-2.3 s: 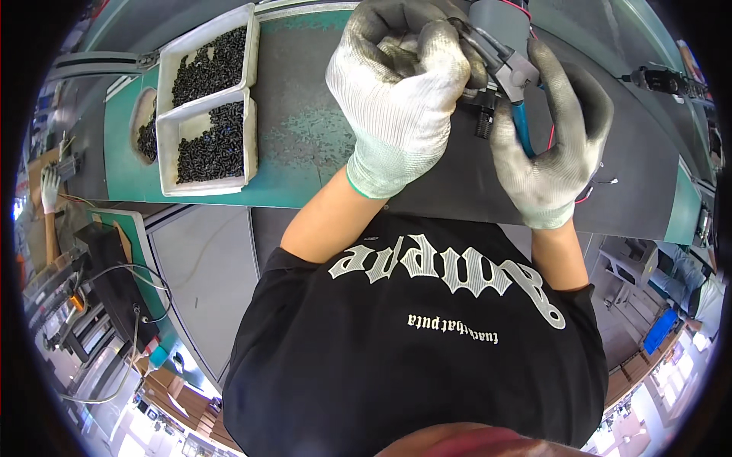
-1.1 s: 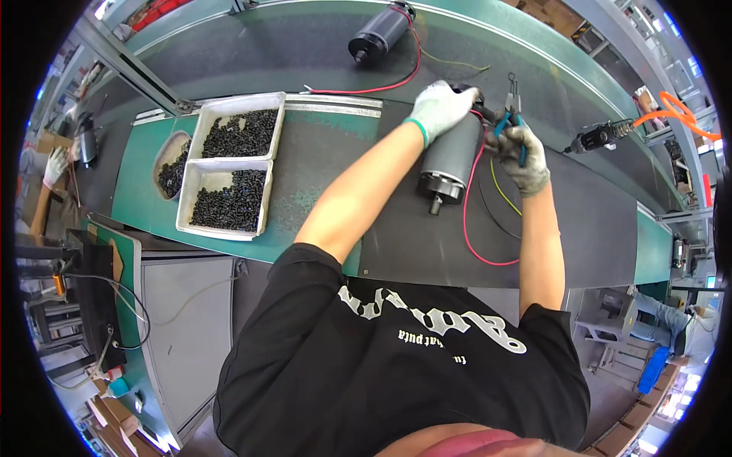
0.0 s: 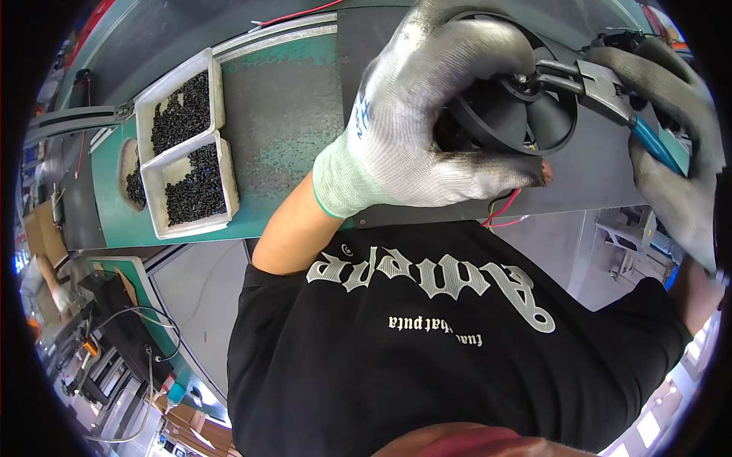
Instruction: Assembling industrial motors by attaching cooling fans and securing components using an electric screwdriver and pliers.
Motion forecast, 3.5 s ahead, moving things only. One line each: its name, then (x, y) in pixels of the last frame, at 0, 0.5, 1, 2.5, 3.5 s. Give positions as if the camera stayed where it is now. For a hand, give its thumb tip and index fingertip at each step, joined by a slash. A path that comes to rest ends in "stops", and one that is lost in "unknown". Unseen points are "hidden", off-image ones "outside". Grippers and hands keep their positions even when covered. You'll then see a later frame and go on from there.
grey cylindrical motor with black fan: (509, 94) (499, 90) outside outside outside
grey cylindrical motor with black fan: outside outside outside outside (370, 72)
blue-handled circlip pliers: (612, 97) (588, 46) hidden hidden (547, 62)
left hand: (512, 179)/(514, 32) (486, 217)/(499, 45) (497, 60)/outside (298, 203)/(320, 186) (343, 172)/(330, 164)
right hand: (420, 42)/outside (568, 46)/(583, 19) (523, 64)/(533, 37) outside (380, 97)/(422, 32)

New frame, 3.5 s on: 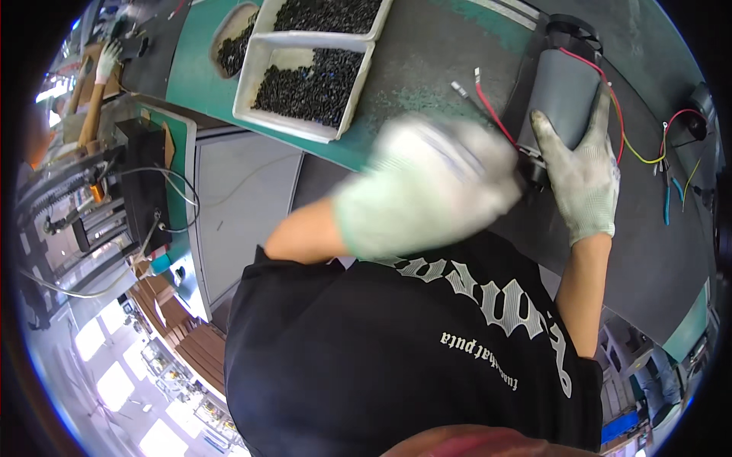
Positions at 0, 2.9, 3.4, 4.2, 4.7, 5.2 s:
grey cylindrical motor with black fan: (560, 97) (543, 174) (543, 174) (543, 174) (543, 174) (568, 173)
black and grey power screwdriver: hidden hidden hidden (586, 280) (594, 259) (600, 243)
left hand: (486, 166)/(476, 149) (541, 220)/(540, 246) (550, 239)/(547, 253) (546, 229)/(544, 235) (525, 177)/(530, 217) (554, 210)/(555, 211)

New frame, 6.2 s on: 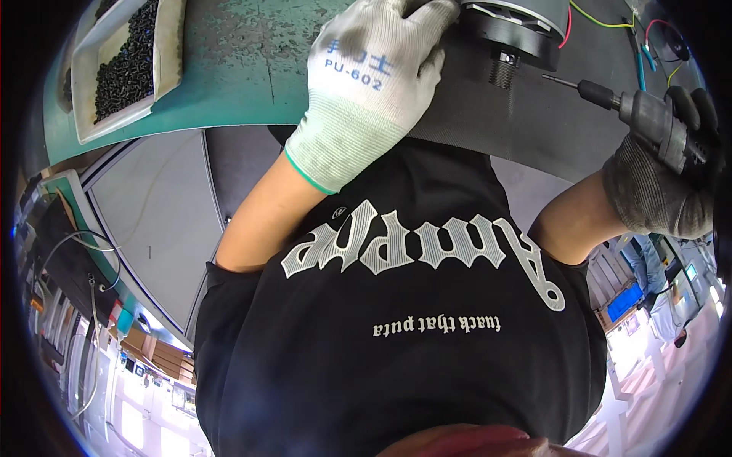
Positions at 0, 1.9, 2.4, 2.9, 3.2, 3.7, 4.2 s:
grey cylindrical motor with black fan: (515, 25) (503, 40) (503, 40) (505, 28) (507, 20) (515, 23) outside
black and grey power screwdriver: (652, 120) hidden hidden (647, 105) (642, 100) (628, 97) (675, 115)
left hand: (438, 49)/(445, 12) (467, 90)/(492, 88) (509, 94)/(507, 126) (499, 63)/(528, 88) (511, 78)/(520, 89) (521, 76)/(523, 90) (477, 50)/(504, 87)

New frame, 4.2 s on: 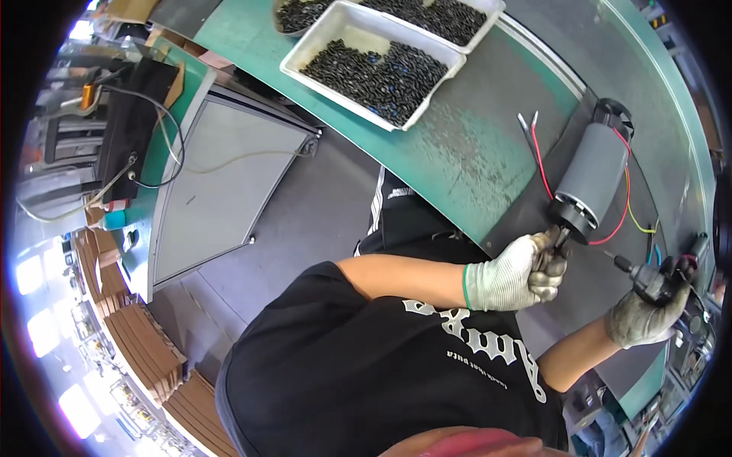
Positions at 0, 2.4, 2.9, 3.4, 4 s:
grey cylindrical motor with black fan: (591, 171) (561, 199) (566, 201) stops
black and grey power screwdriver: (657, 281) hidden (625, 266) (624, 272) (629, 276)

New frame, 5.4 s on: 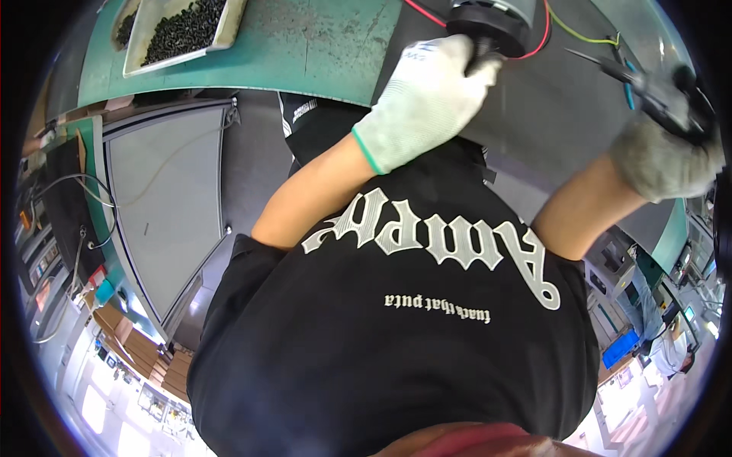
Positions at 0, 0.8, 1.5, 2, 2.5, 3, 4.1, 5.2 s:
grey cylindrical motor with black fan: (492, 19) (487, 13) outside stops
blue-handled circlip pliers: (627, 71) (624, 68) (640, 92) (643, 93) (644, 91) (643, 95) hidden outside
black and grey power screwdriver: (663, 97) (693, 115) stops
left hand: (501, 80)/(465, 73) (474, 65)/(458, 70) (119, 16)/(110, 19) (137, 15)/(134, 15) (128, 20)/(125, 18) (119, 12)/(118, 8) (113, 15)/(109, 13) unknown

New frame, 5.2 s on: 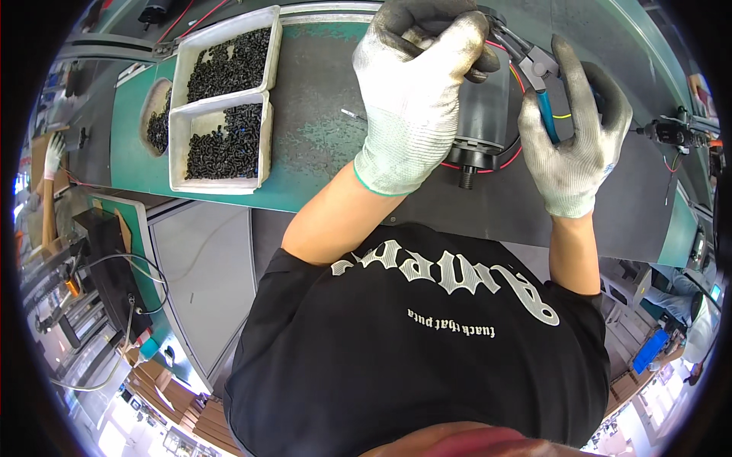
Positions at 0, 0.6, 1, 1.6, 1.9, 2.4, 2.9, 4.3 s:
grey cylindrical motor with black fan: (480, 103) (480, 103) (481, 97) (550, 141) (556, 194) (543, 199) (510, 194) (605, 12)
blue-handled circlip pliers: (538, 73) (563, 61) (537, 50) (593, 274) (656, 230) (633, 231) (587, 129) hidden
left hand: (476, 19)/(467, 10) (492, 5)/outside (491, 22)/(448, 14) (573, 217)/(572, 73) (571, 278)/(613, 149) (541, 294)/(590, 187) (501, 228)/(493, 116) (315, 184)/(313, 177)
right hand: (541, 102)/(557, 50) (552, 61)/(557, 43) (542, 51)/(532, 48) (574, 297)/(582, 236) (656, 252)/(669, 185) (651, 263)/(667, 225) (576, 130)/(593, 112) outside

